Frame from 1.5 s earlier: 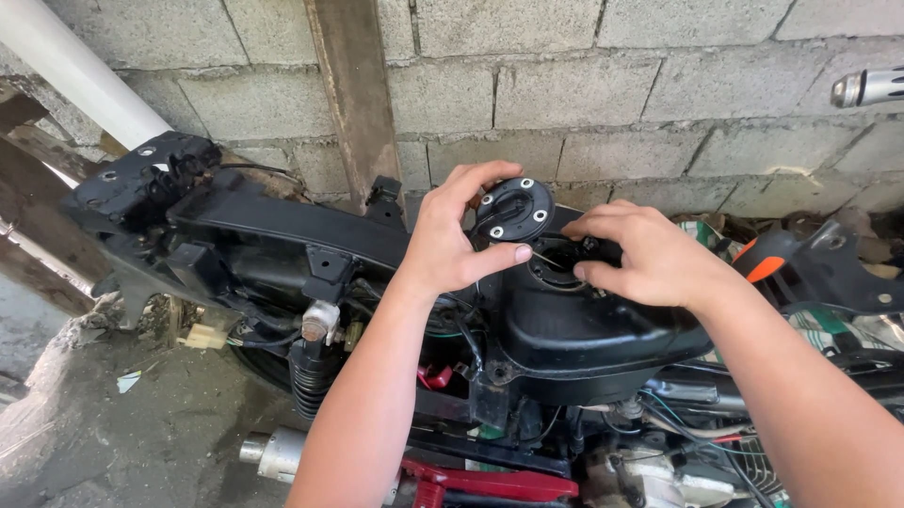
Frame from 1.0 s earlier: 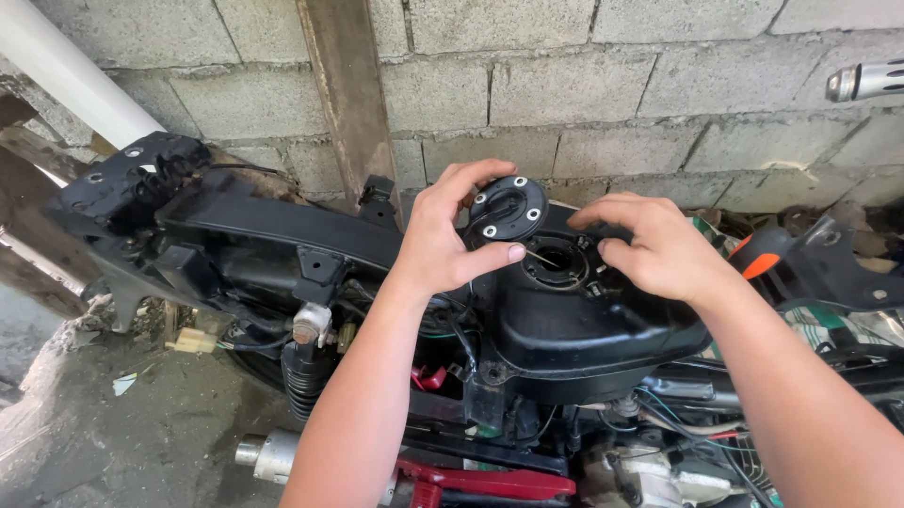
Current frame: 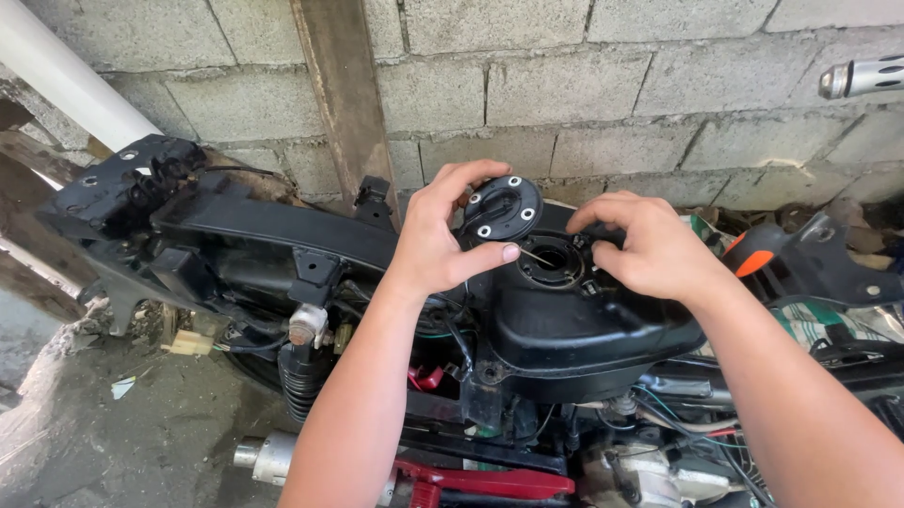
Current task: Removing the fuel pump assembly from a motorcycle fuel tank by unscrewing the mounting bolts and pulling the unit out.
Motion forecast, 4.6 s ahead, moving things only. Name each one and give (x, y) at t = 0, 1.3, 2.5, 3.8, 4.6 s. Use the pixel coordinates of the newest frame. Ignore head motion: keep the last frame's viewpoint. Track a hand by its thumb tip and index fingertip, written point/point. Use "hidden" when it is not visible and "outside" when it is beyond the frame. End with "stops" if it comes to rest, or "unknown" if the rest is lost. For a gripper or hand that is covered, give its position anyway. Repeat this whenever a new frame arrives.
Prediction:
fuel sender unit with round black flange and wire float arm: (501, 210) (495, 208) (495, 216) (513, 243) (500, 276)
left hand: (522, 257)/(505, 170) (520, 254)/(500, 162) (519, 257)/(494, 162) (514, 282)/(542, 204) (495, 310)/(524, 240)
right hand: (608, 249)/(573, 233) (612, 249)/(576, 233) (574, 289)/(553, 235) (635, 277)/(621, 263) (612, 295)/(606, 265)

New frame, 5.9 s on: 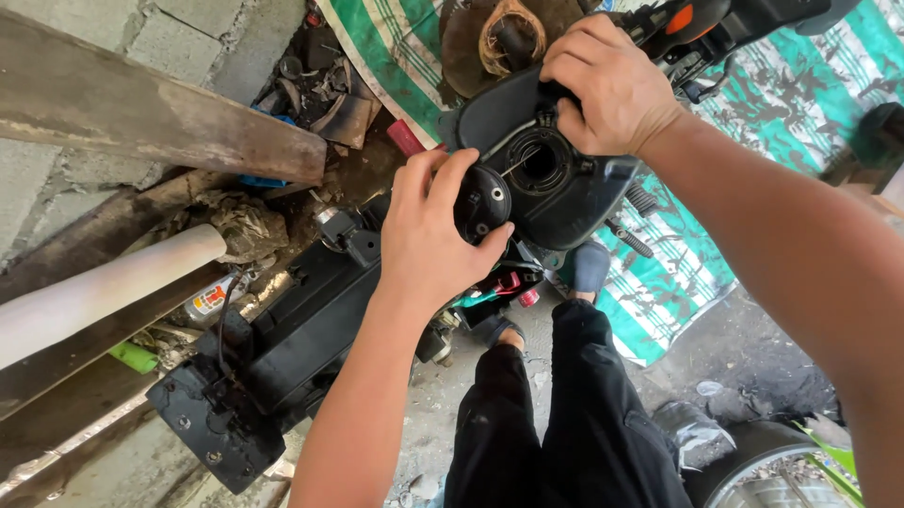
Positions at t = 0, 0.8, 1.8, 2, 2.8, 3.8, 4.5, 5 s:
fuel sender unit with round black flange and wire float arm: (480, 202) (502, 213) (557, 214) (558, 205) (568, 214) (555, 240) (553, 252) (521, 238)
left hand: (501, 227)/(476, 153) (515, 238)/(499, 166) (563, 227)/(577, 194) (568, 222)/(585, 191) (579, 261)/(556, 228) (541, 267)/(534, 241) (535, 271)/(527, 241) (486, 256)/(476, 225)
right hand: (567, 103)/(544, 77) (569, 103)/(544, 76) (559, 98)/(536, 70) (555, 88)/(532, 67) (575, 249)/(592, 189) (581, 280)/(587, 231) (581, 280)/(578, 248) (541, 269)/(547, 231)

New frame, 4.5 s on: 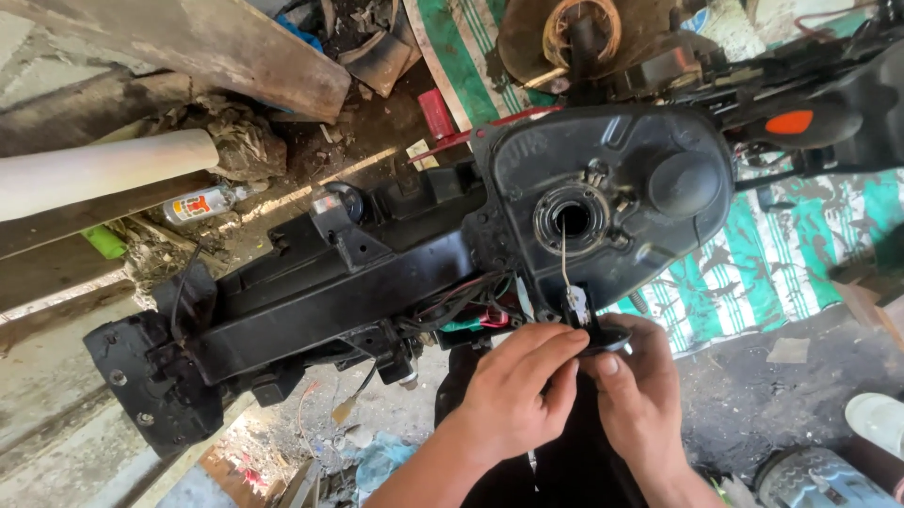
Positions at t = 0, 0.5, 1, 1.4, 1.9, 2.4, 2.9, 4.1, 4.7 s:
fuel sender unit with round black flange and wire float arm: (590, 332) (563, 311) (532, 286) (554, 309) (513, 285) (498, 263) (525, 303) (546, 332) (581, 302)
left hand: (571, 357)/(578, 332) (521, 325)/(524, 293) (487, 301)/(466, 243) (510, 331)/(490, 284) (474, 245)/(485, 232) (472, 256)/(492, 247) (499, 325)/(502, 309) (500, 275)/(513, 291) (527, 255)/(546, 274)
right hand: (606, 363)/(609, 320) (570, 343)/(591, 305) (555, 325)/(566, 278) (578, 343)/(586, 302) (541, 312)/(548, 270) (509, 288)/(531, 258) (536, 332)/(563, 300) (584, 343)/(601, 330) (622, 320)/(635, 294)

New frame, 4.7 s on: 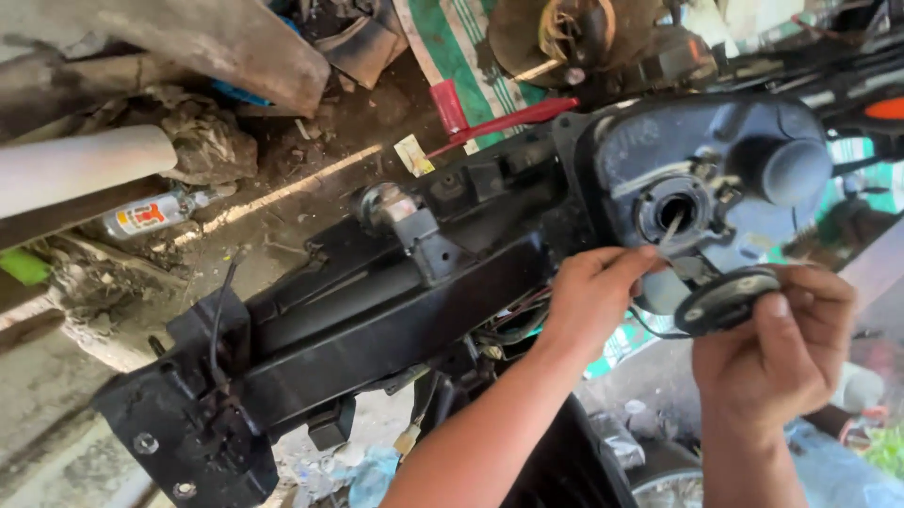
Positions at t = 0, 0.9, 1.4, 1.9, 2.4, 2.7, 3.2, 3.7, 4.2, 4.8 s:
fuel sender unit with round black flange and wire float arm: (720, 296) (740, 304) (737, 308) (745, 303) (728, 313) (733, 311) (721, 306) (735, 294) (721, 286) (688, 295)
left hand: (647, 251)/(663, 269) (653, 262)/(665, 281) (645, 270)/(655, 306) (642, 264)/(648, 313) (647, 271)/(651, 290) (673, 278)/(663, 289) (694, 265)/(680, 269) (730, 253)/(722, 247) (710, 253)/(709, 243) (673, 214)/(665, 230)
right hand: (775, 313)/(794, 284) (793, 300)/(764, 286) (791, 292)/(776, 284) (812, 285)/(797, 277) (783, 311)/(796, 280) (773, 316)/(780, 300) (773, 327)/(739, 293) (737, 317)/(719, 278) (712, 321)/(711, 271) (683, 326)/(683, 282)

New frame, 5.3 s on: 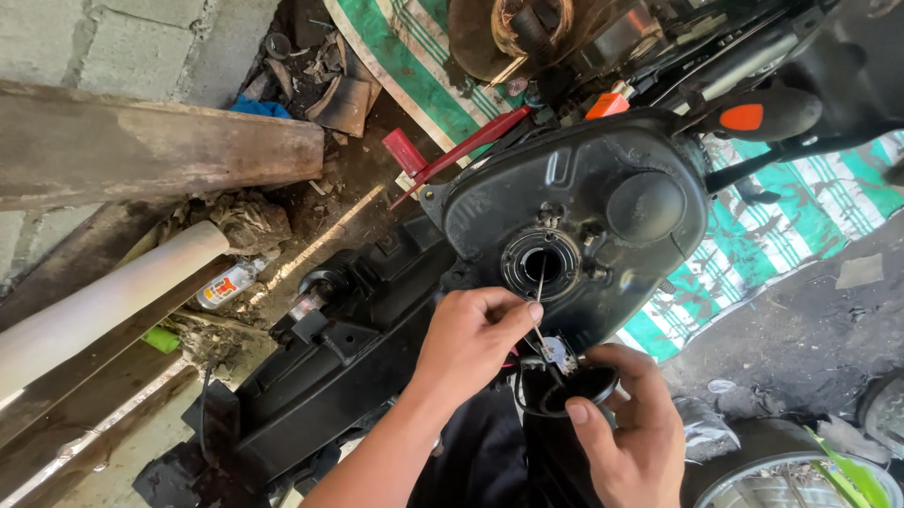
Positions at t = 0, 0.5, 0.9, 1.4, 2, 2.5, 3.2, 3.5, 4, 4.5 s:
fuel sender unit with round black flange and wire float arm: (568, 381) (574, 377) (575, 384) (580, 384) (572, 376) (559, 394) (568, 394) (570, 394) (578, 400) (601, 407)
left hand: (535, 312)/(534, 327) (538, 310)/(537, 327) (537, 320)/(535, 341) (541, 317)/(540, 334) (537, 304)/(536, 339) (525, 317)/(530, 342) (527, 318)/(534, 342) (532, 321)/(535, 346) (542, 330)/(545, 356) (578, 363)/(573, 372)
right hand: (575, 407)/(597, 355) (574, 411)/(608, 351) (575, 425)/(604, 358) (568, 427)/(609, 361) (572, 410)/(604, 350) (549, 430)/(583, 376) (558, 425)/(591, 374) (566, 424)/(598, 369) (591, 434)/(609, 372) (607, 448)/(629, 366)

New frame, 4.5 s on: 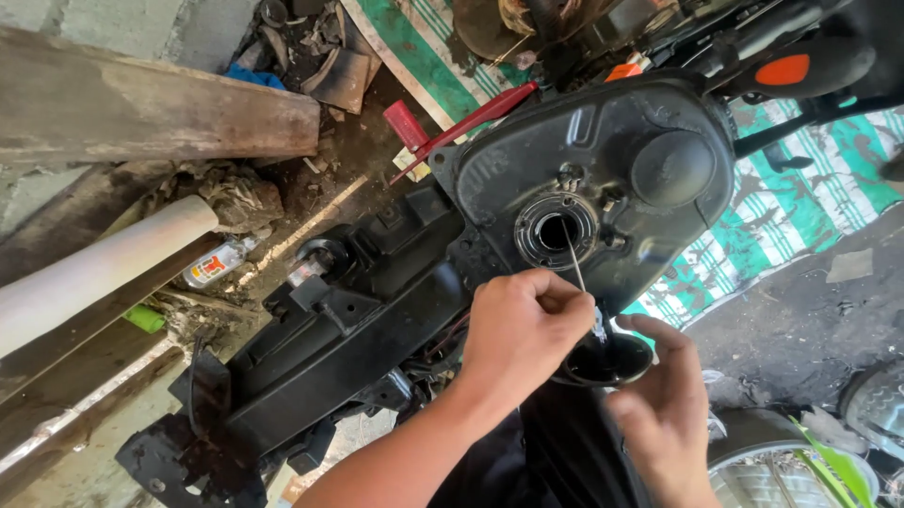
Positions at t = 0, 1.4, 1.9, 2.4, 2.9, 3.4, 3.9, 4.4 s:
fuel sender unit with round black flange and wire float arm: (605, 356) (581, 337) (602, 368) (585, 366) (583, 371) (587, 374) (596, 368) (590, 379)
left hand: (583, 307)/(577, 319) (589, 333)/(571, 335) (592, 317)/(590, 326) (593, 309)/(594, 308) (589, 314)/(582, 320) (598, 318)/(590, 325) (624, 326)/(611, 317) (622, 332)/(611, 331)
right hand: (610, 398)/(633, 320) (581, 400)/(587, 324) (598, 390)/(603, 330) (591, 397)/(589, 335) (574, 396)/(576, 332) (572, 390)/(590, 344) (605, 354)/(602, 341) (601, 358)/(591, 338)

